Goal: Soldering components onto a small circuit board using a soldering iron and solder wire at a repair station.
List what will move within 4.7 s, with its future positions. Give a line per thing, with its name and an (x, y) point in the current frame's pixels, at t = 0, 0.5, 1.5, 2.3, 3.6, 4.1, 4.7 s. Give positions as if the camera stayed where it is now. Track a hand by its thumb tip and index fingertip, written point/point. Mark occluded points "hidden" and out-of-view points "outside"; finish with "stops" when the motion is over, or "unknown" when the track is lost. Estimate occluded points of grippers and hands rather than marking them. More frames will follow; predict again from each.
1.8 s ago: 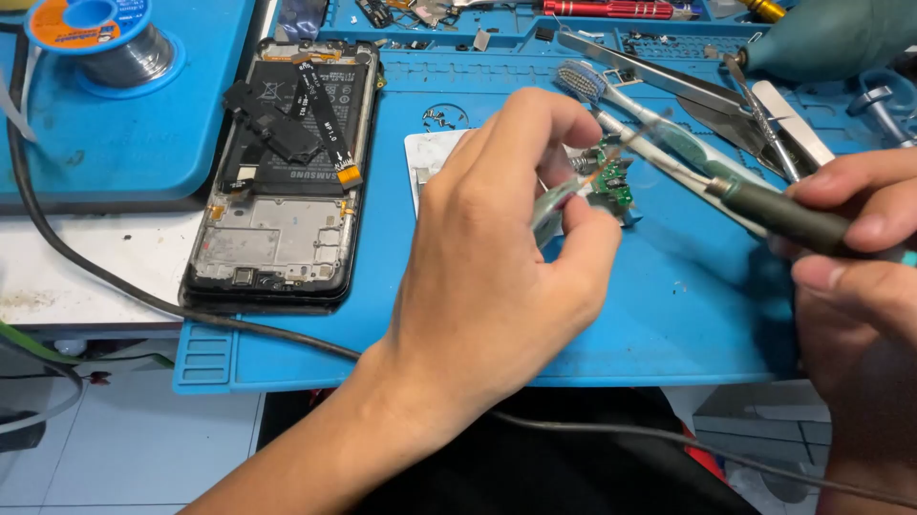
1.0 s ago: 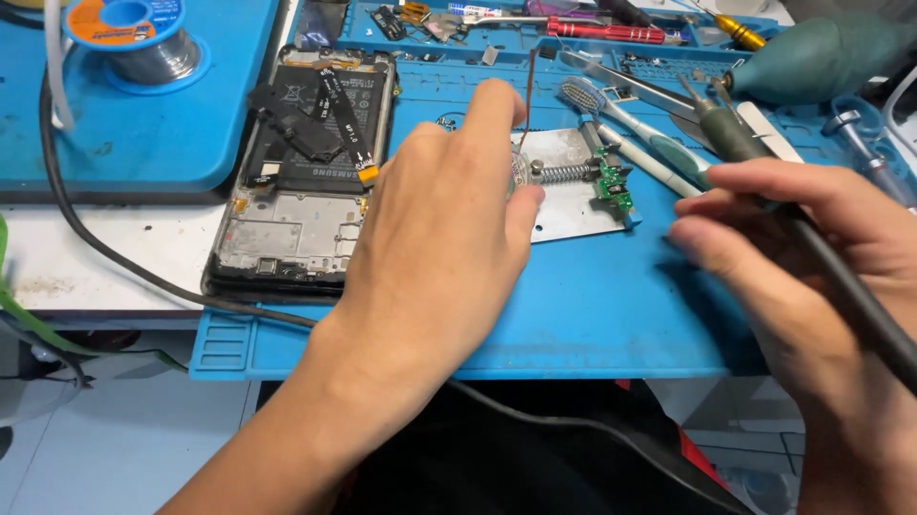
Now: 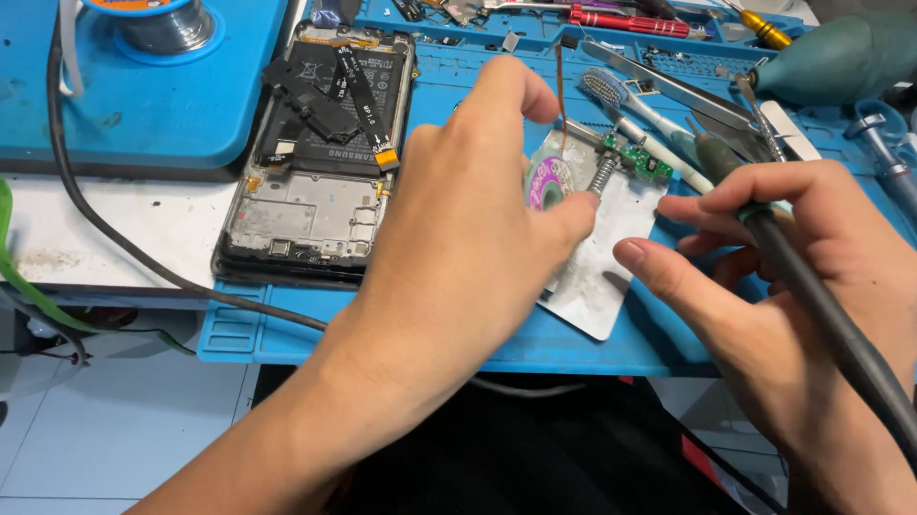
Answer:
dark green soldering iron: (757, 217) (720, 180) (720, 166) (818, 150) (823, 101) (758, 154) hidden
desoldering wick spool with purple label: (545, 186) (477, 90) (476, 98) (536, 139) (542, 146) (546, 142) (568, 118)
metal spring clamp holder with green circuit board: (590, 229) (594, 234) (616, 238) (651, 215) stops
left hand: (579, 205)/(544, 133) (545, 86)/(421, 53) (529, 124)/(440, 91) (569, 158)/(547, 136) (565, 155)/(564, 149) (563, 158)/(565, 132) (601, 136)/(584, 105)
right hand: (627, 247)/(706, 207) (581, 216)/(681, 179) (603, 226)/(696, 157) (685, 163)/(784, 122) (784, 123)/(795, 74) (779, 219)/(790, 168) (846, 194)/(783, 134)

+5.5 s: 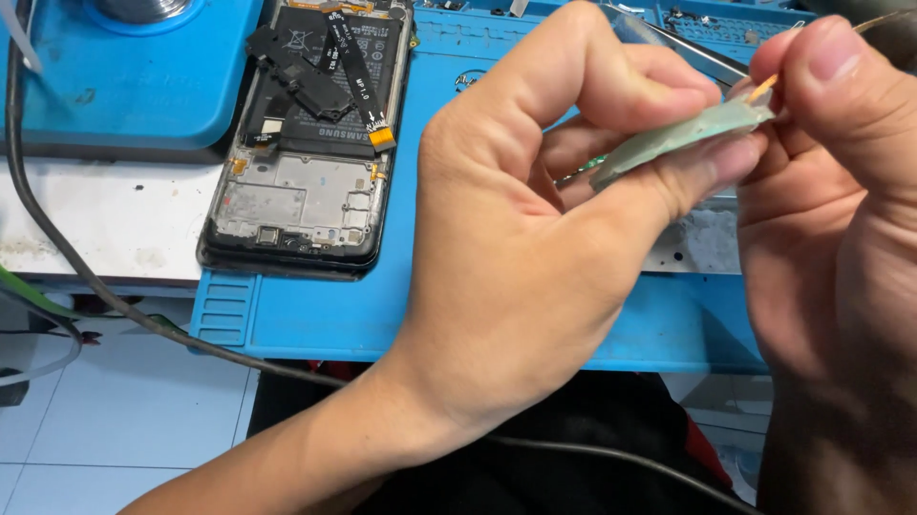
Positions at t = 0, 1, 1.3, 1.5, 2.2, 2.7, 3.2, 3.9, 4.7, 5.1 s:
dark green soldering iron: hidden (840, 52) (841, 60) (832, 51) (861, 36) (763, 192) (780, 179) (782, 173) (780, 169) (784, 180)
desoldering wick spool with purple label: (676, 140) (688, 139) (696, 137) (621, 120) (528, 125) (533, 131) (532, 135) (534, 140) (530, 125) (526, 127)
left hand: (681, 142)/(679, 103) (673, 147)/(690, 109) (675, 157)/(699, 120) (649, 133)/(677, 95) (544, 143)/(552, 136) (554, 152)/(553, 145) (551, 151)/(549, 146) (546, 157)/(539, 158) (549, 147)/(548, 140) (550, 146)/(534, 135)
right hand: (818, 43)/(787, 71) (778, 86)/(886, 25) (792, 65)/(890, 64) (749, 78)/(870, 46) outside/(884, 65) (783, 233)/(814, 174) (790, 242)/(841, 191) (770, 210)/(832, 128) (776, 190)/(831, 143) (784, 210)/(838, 152)

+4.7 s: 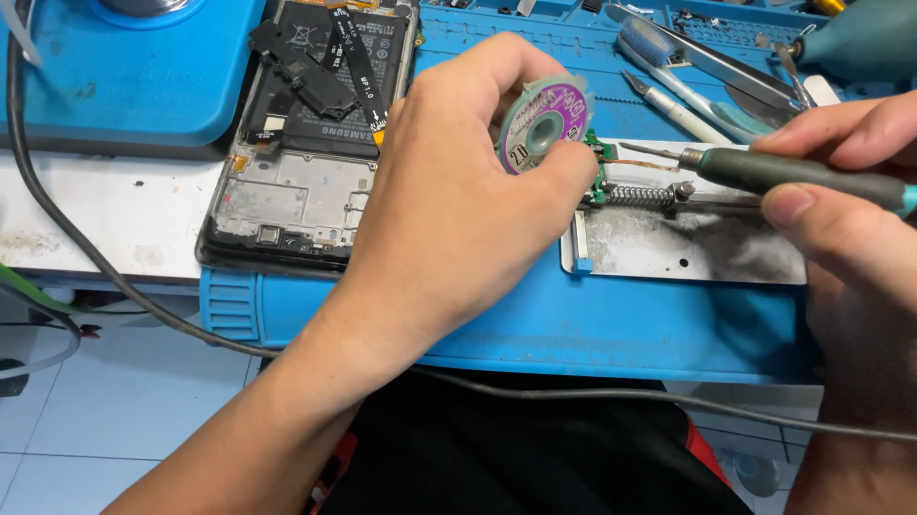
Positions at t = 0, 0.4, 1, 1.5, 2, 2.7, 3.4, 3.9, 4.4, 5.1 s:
dark green soldering iron: (795, 176) (799, 187) (776, 192) (772, 189) (770, 187) (769, 178) stops
left hand: (563, 149)/(562, 141) (564, 147)/(549, 135) (563, 149)/(544, 137) (563, 149)/(543, 140) (563, 148)/(539, 139) (561, 149)/(541, 136) (562, 146)/(546, 138) (569, 146)/(549, 137) (576, 153)/(551, 144) (574, 151)/(554, 145)
right hand: (791, 198)/(849, 151) (798, 218)/(855, 161) (756, 218)/(821, 166) (748, 210)/(814, 157) (744, 201)/(811, 149) (756, 194)/(808, 141) (758, 193)/(814, 141) stops

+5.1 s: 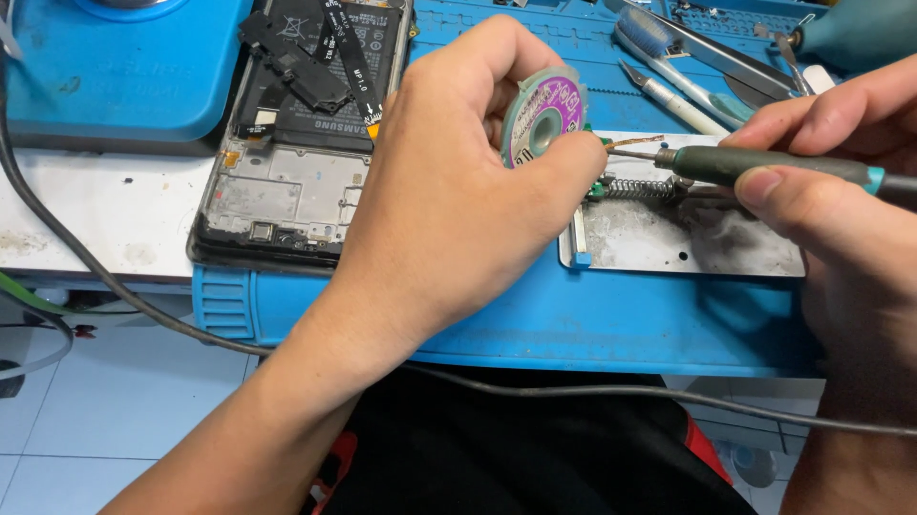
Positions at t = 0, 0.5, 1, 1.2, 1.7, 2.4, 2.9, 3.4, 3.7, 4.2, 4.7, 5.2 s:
right hand: (765, 182)/(816, 133) (755, 182)/(812, 131) (757, 183)/(810, 132) (756, 184)/(813, 133) (748, 194)/(813, 138) stops

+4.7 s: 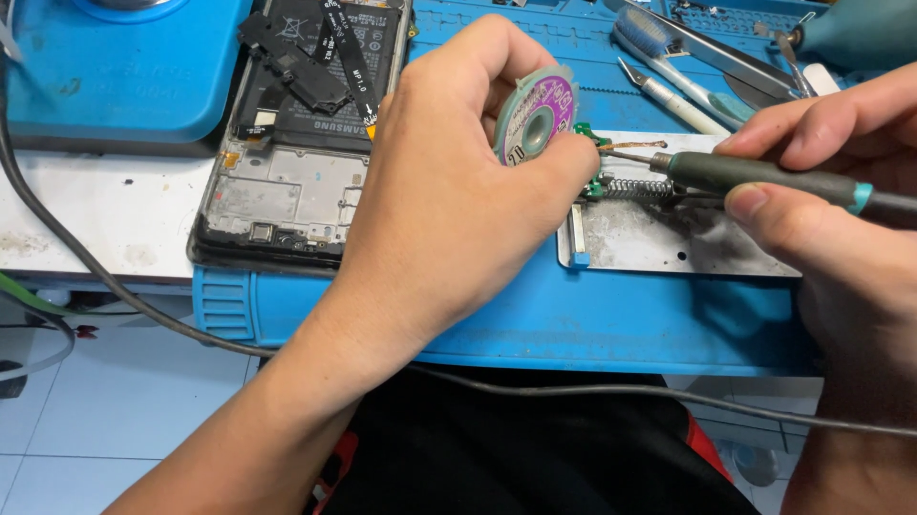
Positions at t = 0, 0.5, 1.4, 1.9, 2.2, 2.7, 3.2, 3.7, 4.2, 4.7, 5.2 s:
dark green soldering iron: (765, 179) (765, 178) (764, 178) (769, 179) (769, 181) (766, 178) (766, 179) (765, 178) (776, 180) (811, 169) (743, 97)
desoldering wick spool with purple label: (534, 119) (536, 120) (535, 121) (541, 123) (555, 133) (552, 130) (547, 126) (545, 126) (572, 144) (562, 145) (515, 104)
left hand: (567, 145)/(540, 132) (565, 145)/(539, 134) (567, 146)/(540, 134) (568, 151)/(545, 138) (583, 163)/(572, 145) (582, 159)/(567, 141) (575, 157)/(553, 139) (576, 158)/(548, 139) (593, 173)/(591, 155) (589, 173)/(572, 158) (545, 107)/(531, 89)
right hand: (743, 198)/(805, 141) (740, 198)/(804, 142) (744, 197)/(804, 142) (742, 199)/(807, 144) (752, 201)/(809, 149) (748, 199)/(805, 147) (746, 201)/(804, 144) (749, 196)/(804, 144) (768, 202)/(821, 151) (834, 204)/(825, 145) (791, 149)/(764, 92)

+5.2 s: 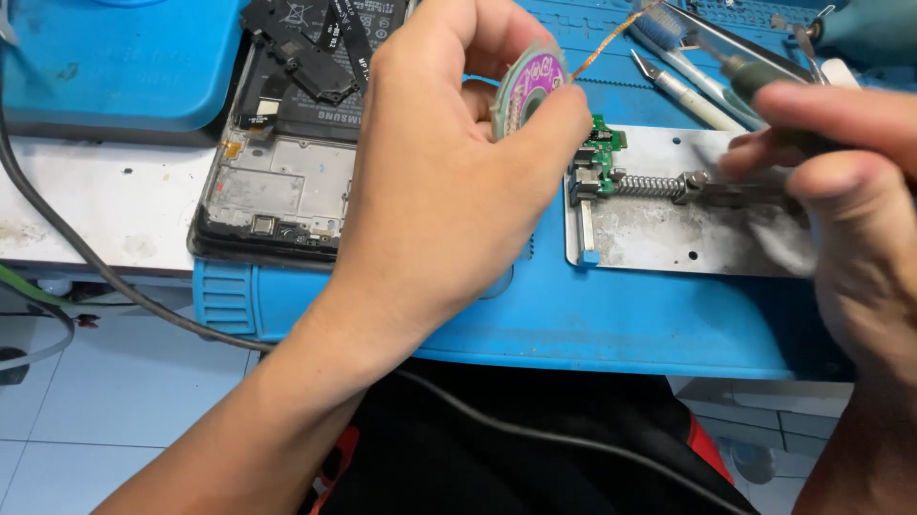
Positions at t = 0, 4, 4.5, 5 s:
dark green soldering iron: (767, 89) hidden outside (770, 194)
desoldering wick spool with purple label: (530, 93) (539, 95) (485, 62) (479, 69)
metal spring clamp holder with green circuit board: (688, 200) hidden (774, 186) (669, 211)
left hand: (562, 97)/(547, 77) (598, 88)/(551, 74) (549, 10)/(500, 8) (534, 23)/(490, 10)

